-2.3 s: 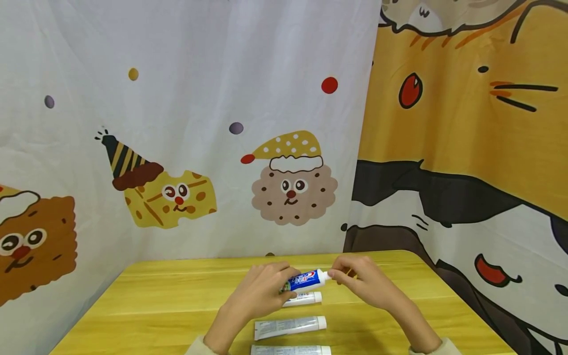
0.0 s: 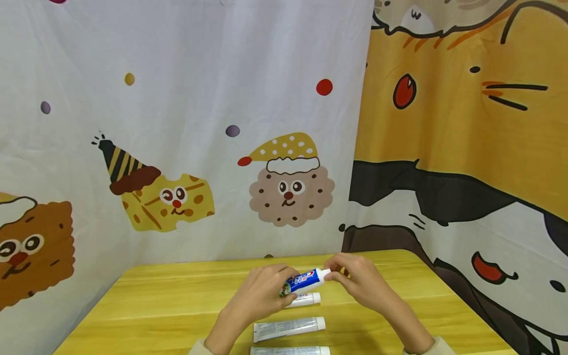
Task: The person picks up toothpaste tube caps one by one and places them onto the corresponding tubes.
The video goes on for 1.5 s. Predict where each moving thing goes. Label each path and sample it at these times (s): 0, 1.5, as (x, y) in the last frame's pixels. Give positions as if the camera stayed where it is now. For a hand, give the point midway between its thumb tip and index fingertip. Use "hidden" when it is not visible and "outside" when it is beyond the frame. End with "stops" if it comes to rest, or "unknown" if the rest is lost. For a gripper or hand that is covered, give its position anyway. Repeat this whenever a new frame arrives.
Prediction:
small white toothpaste cap: (327, 273) (313, 277)
right hand: (326, 278) (332, 268)

